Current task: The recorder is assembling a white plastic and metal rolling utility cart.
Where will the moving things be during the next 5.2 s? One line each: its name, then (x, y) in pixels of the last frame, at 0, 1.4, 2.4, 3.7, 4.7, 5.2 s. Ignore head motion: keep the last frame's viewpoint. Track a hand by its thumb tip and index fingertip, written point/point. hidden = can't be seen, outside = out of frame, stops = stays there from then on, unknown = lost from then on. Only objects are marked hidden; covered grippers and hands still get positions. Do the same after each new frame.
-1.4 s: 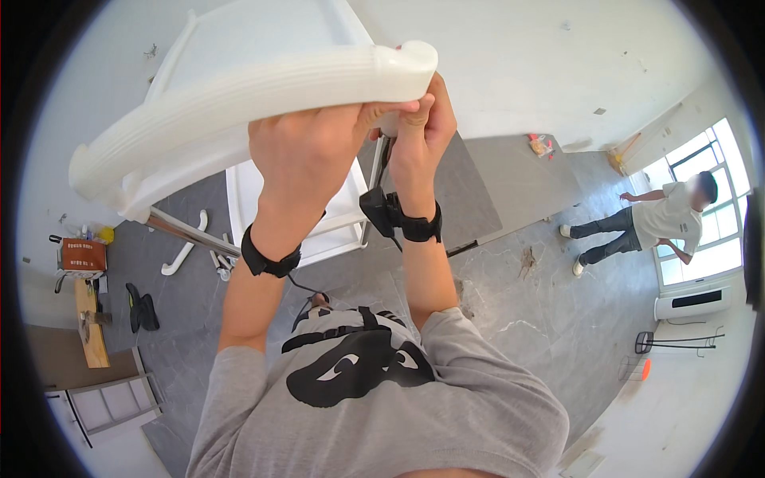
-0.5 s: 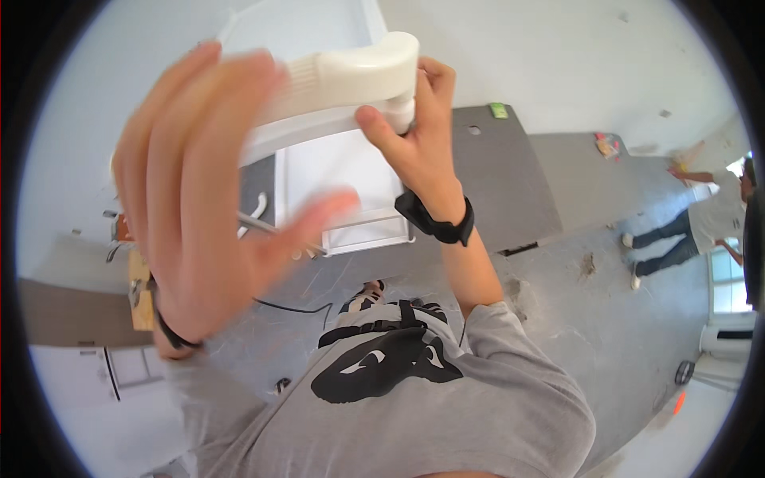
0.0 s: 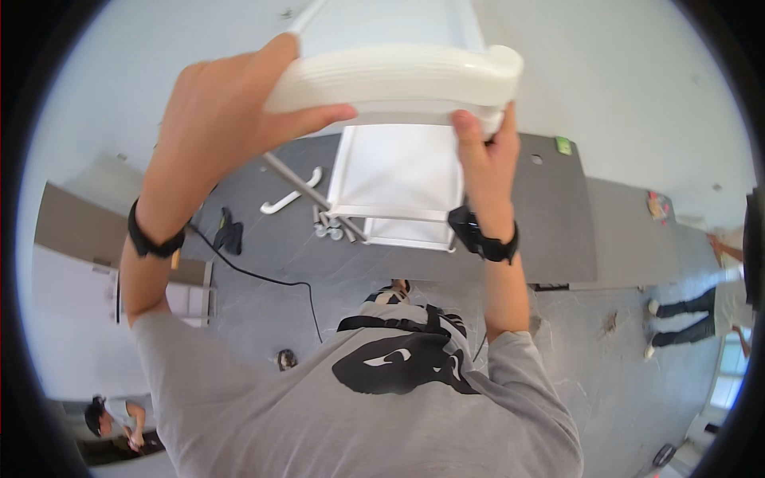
white curved plastic handle: (388, 74) (386, 91) (287, 178) (321, 215) stops
white plastic tray: (388, 24) (434, 43) (393, 102) (473, 91) (528, 98) (551, 89)
white utility cart frame with shelves: (397, 173) (427, 185) (387, 181) (469, 196) (468, 156) (478, 159)
metal tube: (295, 182) (295, 182) (295, 182) (387, 200) (394, 70) (394, 70)
metal tube: hidden hidden (459, 210) (569, 193) (535, 242) (590, 201)
left hand: (329, 113)/(288, 71) (302, 141)/(261, 115) (293, 208)/(287, 205) (392, 208)/(406, 215) (545, 166)/(567, 180) (565, 229)/(586, 211)
right hand: (450, 111)/(473, 86) (434, 138)/(474, 106) (510, 165)/(547, 128) (550, 210)/(558, 202) (582, 230)/(555, 199) (582, 242)/(584, 220)

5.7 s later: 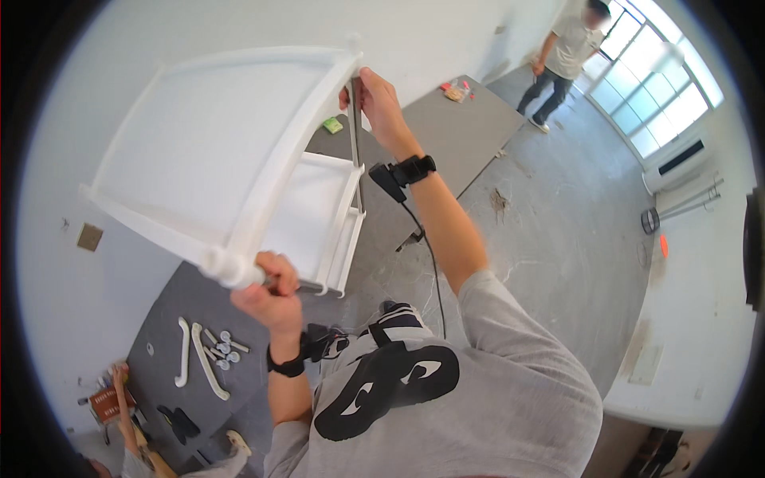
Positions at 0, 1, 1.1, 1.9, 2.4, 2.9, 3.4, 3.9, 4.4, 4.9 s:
white plastic tray: (215, 149) (245, 139) (234, 142) (169, 101) (218, 162) (229, 162) (195, 109) (242, 54) (601, 236) (559, 379)
metal tube: hidden hidden hidden (174, 152) (262, 56) (259, 42) (246, 78) (232, 134) (604, 221) (681, 267)
metal tube: (281, 282) (220, 285) (230, 285) stops
metal tube: (355, 122) (380, 180) (371, 181) stops
left hand: (240, 290)/(274, 264) (146, 294)/(160, 259) (137, 288)/(147, 257) (91, 251)/(101, 223) (182, 293)/(154, 305) (119, 287)/(138, 261) (55, 238)/(81, 212) (43, 178)/(86, 106) (471, 381)/(485, 331) (388, 391)/(390, 356)
right hand: (367, 73)/(342, 86) (395, 117)/(359, 132) (396, 107)/(348, 125) (277, 8)/(241, 34) (307, 136)/(290, 119) (314, 126)/(295, 136) (285, 34)/(265, 51) outside (610, 148)/(595, 143) (559, 363)/(550, 355)

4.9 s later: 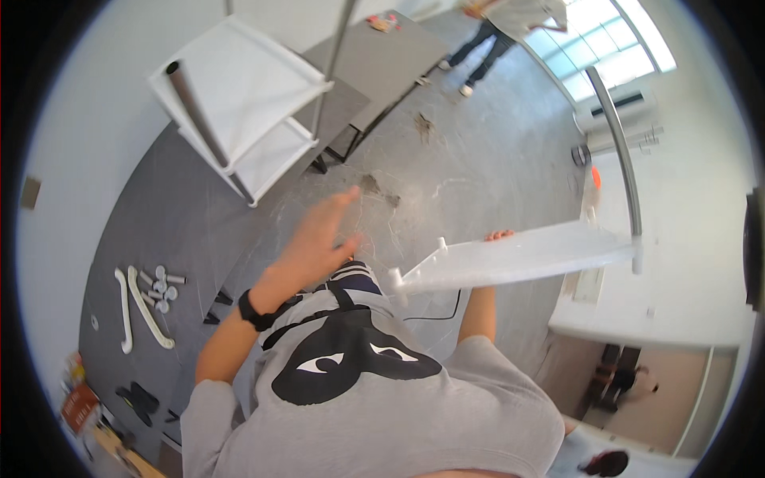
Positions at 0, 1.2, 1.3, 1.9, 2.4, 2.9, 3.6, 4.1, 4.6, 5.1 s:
white plastic tray: (520, 257) (451, 131) (444, 127) (362, 183) (368, 170) (408, 149) (398, 189) (397, 188) (421, 185) (392, 195)
metal tube: (622, 149) (315, 224) (309, 229) (332, 280) (331, 281) (315, 239) (320, 284) (331, 288) (273, 317) (279, 344)
left hand: (362, 241)/(360, 193) (423, 245)/(384, 210) (416, 251)/(377, 218) (387, 249)/(365, 245) (369, 249)/(360, 246) (371, 242)/(376, 217) (365, 290)/(360, 292) (388, 270)/(381, 261) (308, 274)/(303, 285) (284, 338)/(278, 333)
right hand: (517, 241)/(507, 233) (446, 113)/(440, 131) (441, 110)/(435, 129) (405, 231)/(387, 213) (399, 247)/(399, 218) (402, 242)/(414, 215) (396, 275)/(408, 250) (397, 266)/(404, 244) (415, 230)/(423, 210) (438, 144)/(445, 152)

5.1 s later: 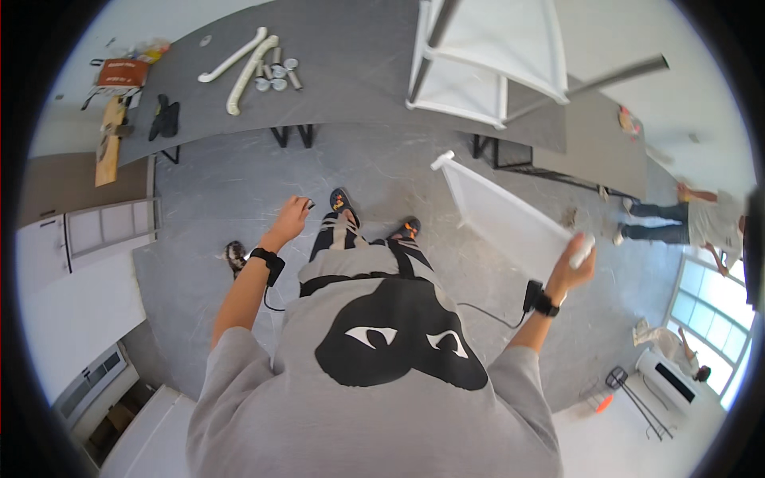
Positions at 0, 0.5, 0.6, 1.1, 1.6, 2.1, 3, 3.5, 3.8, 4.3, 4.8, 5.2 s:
white plastic tray: (508, 221) (360, 166) (328, 140) (311, 50) (359, 76) (361, 70) (316, 58) (337, 54) (346, 60) (311, 45) stops
white utility cart frame with shelves: (490, 54) (490, 54) (490, 54) (490, 54) (490, 54) (490, 54) (490, 54) (490, 54) (490, 54) (490, 54) (490, 54) (489, 21)
metal tube: (299, 208) (198, 120) (192, 113) (199, 104) stops
metal tube: (445, 22) (445, 22) (445, 22) (445, 22) (445, 22) (445, 22) (445, 22) (445, 22) (445, 22) (445, 22) (445, 22) outside
left hand: (307, 210)/(308, 202) (230, 111)/(235, 100) (224, 109)/(231, 96) (221, 116)/(229, 104) (220, 130)/(220, 111) (218, 160)/(216, 143) (238, 149)/(243, 142) (238, 158)/(244, 154) (234, 170)/(240, 167) (241, 157)/(247, 156) (377, 66)/(392, 48) (432, 69)/(423, 39)
right hand: (581, 231)/(577, 243) (544, 245)/(523, 242) (522, 231)/(509, 220) (418, 151)/(407, 142) (393, 144)/(407, 150) (423, 128)/(412, 137) (374, 95)/(368, 104) (400, 93)/(396, 97) (392, 112)/(390, 115) (327, 99)/(324, 106) (468, 123)/(475, 120) outside

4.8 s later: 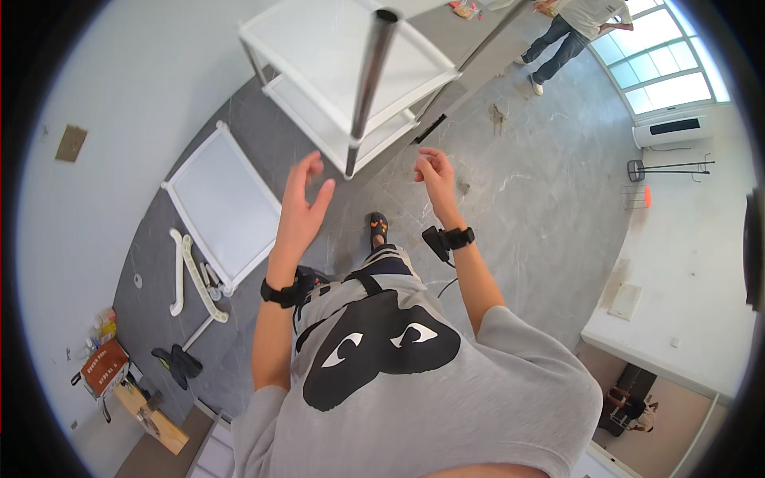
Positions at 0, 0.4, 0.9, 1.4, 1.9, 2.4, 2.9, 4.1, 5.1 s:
white utility cart frame with shelves: (347, 72) (349, 60) (350, 55) (375, 62) (375, 62) (360, 82) (366, 80) (333, 75) (345, 68)
metal tube: (372, 74) (343, 83) (354, 75) (324, 113) (211, 242) (219, 238) stops
metal tube: (493, 36) (493, 36) (493, 36) (493, 36) (493, 36) (491, 56) (514, 40) (230, 197) (257, 196)
left hand: (330, 189)/(323, 164) (355, 146)/(326, 128) (354, 139)/(338, 131) (381, 173)/(353, 153) (224, 251)/(204, 251) (447, 103)/(432, 80) (448, 105)/(434, 75) (244, 188)/(238, 189) (338, 176)/(317, 177)
right hand: (419, 160)/(418, 151) (326, 112)/(337, 93) (325, 113)/(367, 106) (331, 130)/(308, 106) (490, 32)/(509, 19) (470, 36)/(481, 61) (503, 43)/(500, 46) (412, 79)/(405, 80) (508, 67)/(472, 68)

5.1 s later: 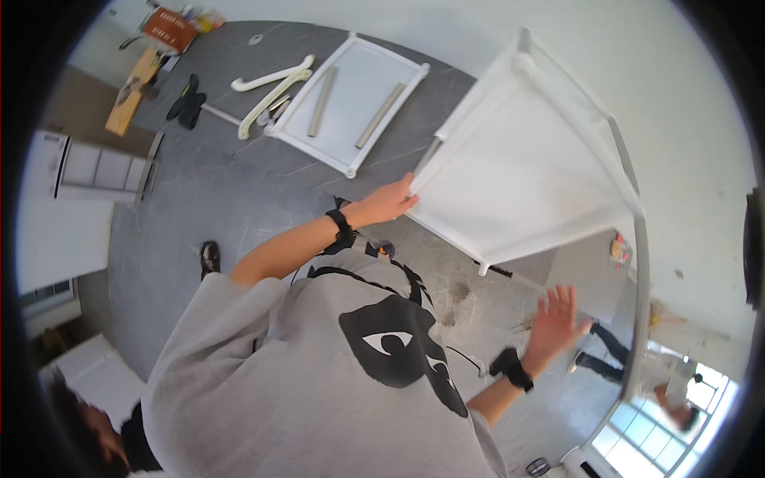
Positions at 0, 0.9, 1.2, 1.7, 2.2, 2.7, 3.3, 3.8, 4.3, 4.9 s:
white utility cart frame with shelves: (526, 167) (522, 179) (529, 177) (529, 174) (511, 183) (515, 193) (521, 184) (520, 178) (514, 178) (514, 170)
left hand: (418, 200)/(410, 180) (383, 155)/(391, 131) (445, 187)/(480, 142) (456, 178)/(473, 149) (457, 242)/(465, 216) (480, 299)/(482, 275) (475, 290)/(492, 259) (474, 293)/(478, 244) (480, 290)/(481, 245) (486, 294)/(489, 243)
right hand: (586, 319)/(571, 286) (536, 359)/(512, 332) (531, 355)/(515, 367) (513, 355)/(519, 376) (543, 342)/(543, 357) (588, 330)/(603, 327) (595, 275)/(600, 291) (600, 267)/(600, 283) (602, 263)/(601, 274) (609, 254)/(612, 267)

